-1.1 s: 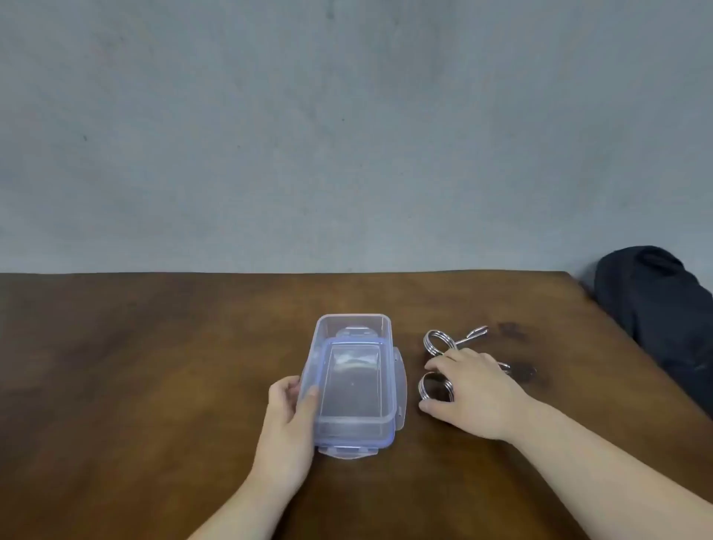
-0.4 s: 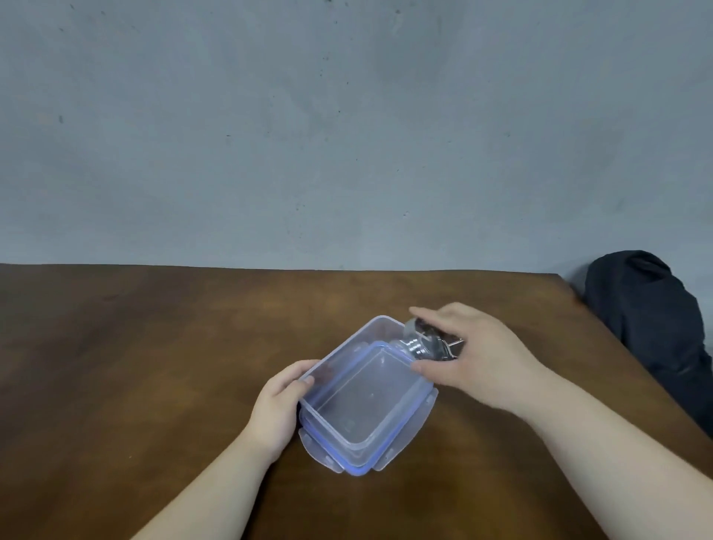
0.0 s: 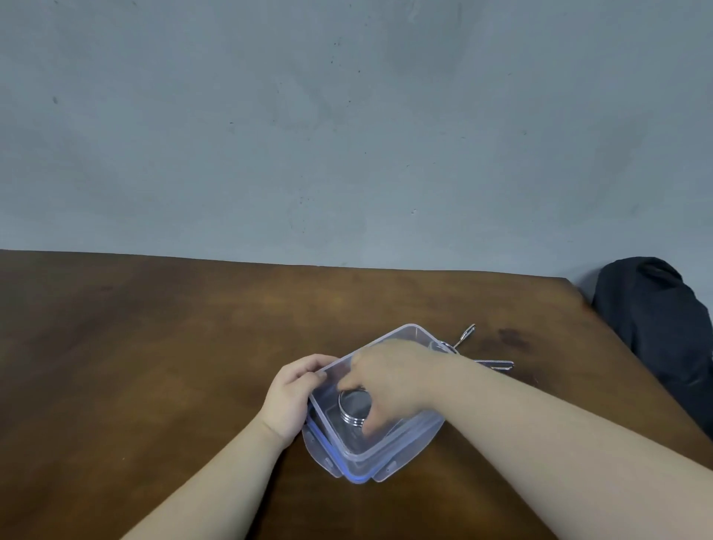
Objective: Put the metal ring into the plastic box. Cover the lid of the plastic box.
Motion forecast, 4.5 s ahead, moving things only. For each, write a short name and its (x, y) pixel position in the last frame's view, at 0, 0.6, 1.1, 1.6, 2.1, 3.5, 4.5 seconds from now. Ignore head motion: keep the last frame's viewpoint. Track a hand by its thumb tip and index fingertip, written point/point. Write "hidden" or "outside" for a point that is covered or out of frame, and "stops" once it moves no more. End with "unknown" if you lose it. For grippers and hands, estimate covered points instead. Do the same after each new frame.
clear plastic box: (381, 399) (384, 392) (386, 394) (411, 404) (411, 396) (421, 365) (421, 381)
clear lid with blue rim: (377, 421) (379, 412) (383, 412) (406, 423) (405, 423) (415, 467) (417, 360)
metal spring ring with handles: (360, 406) (359, 409) (359, 408) (374, 400) (365, 398) (377, 364) (386, 372)
metal spring ring with handles: (458, 352) (458, 352) (459, 353) (386, 343) (389, 387) (402, 354) (406, 361)
left hand: (323, 373)/(345, 368) (316, 368)/(324, 356) (316, 386)/(320, 363) (345, 362)/(360, 346) (354, 361)/(354, 338) (347, 438)/(349, 450) (347, 343)/(360, 340)
right hand: (362, 429)/(363, 404) (442, 316)/(413, 306) (453, 379)/(441, 353) (374, 381)/(367, 343) (380, 414)/(379, 384) (412, 382)/(426, 391) (463, 324)/(458, 331)

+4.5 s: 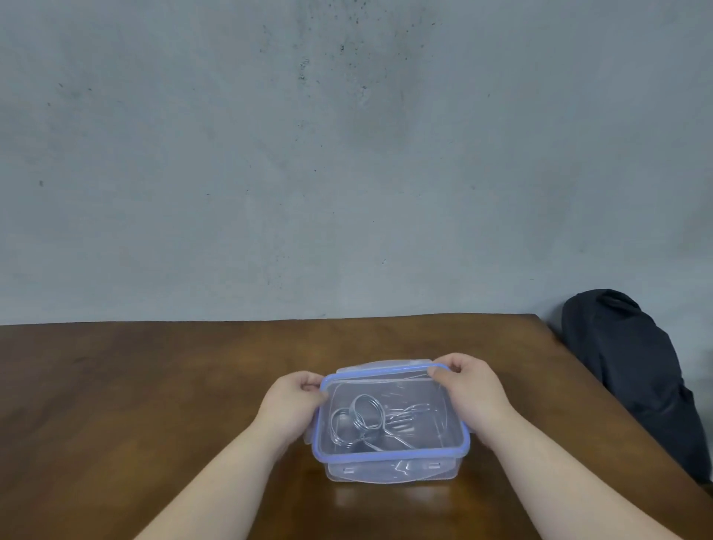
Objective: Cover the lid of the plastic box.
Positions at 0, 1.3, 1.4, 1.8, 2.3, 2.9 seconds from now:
left hand: (320, 399)/(334, 396) (328, 389)/(340, 391) (327, 392)/(342, 399) (338, 402)/(336, 369) (381, 449)/(367, 369) (369, 462)/(369, 369)
right hand: (433, 370)/(428, 379) (440, 370)/(431, 376) (441, 370)/(431, 375) (438, 385)/(419, 362) (413, 403)/(408, 368) (421, 464)/(396, 373)

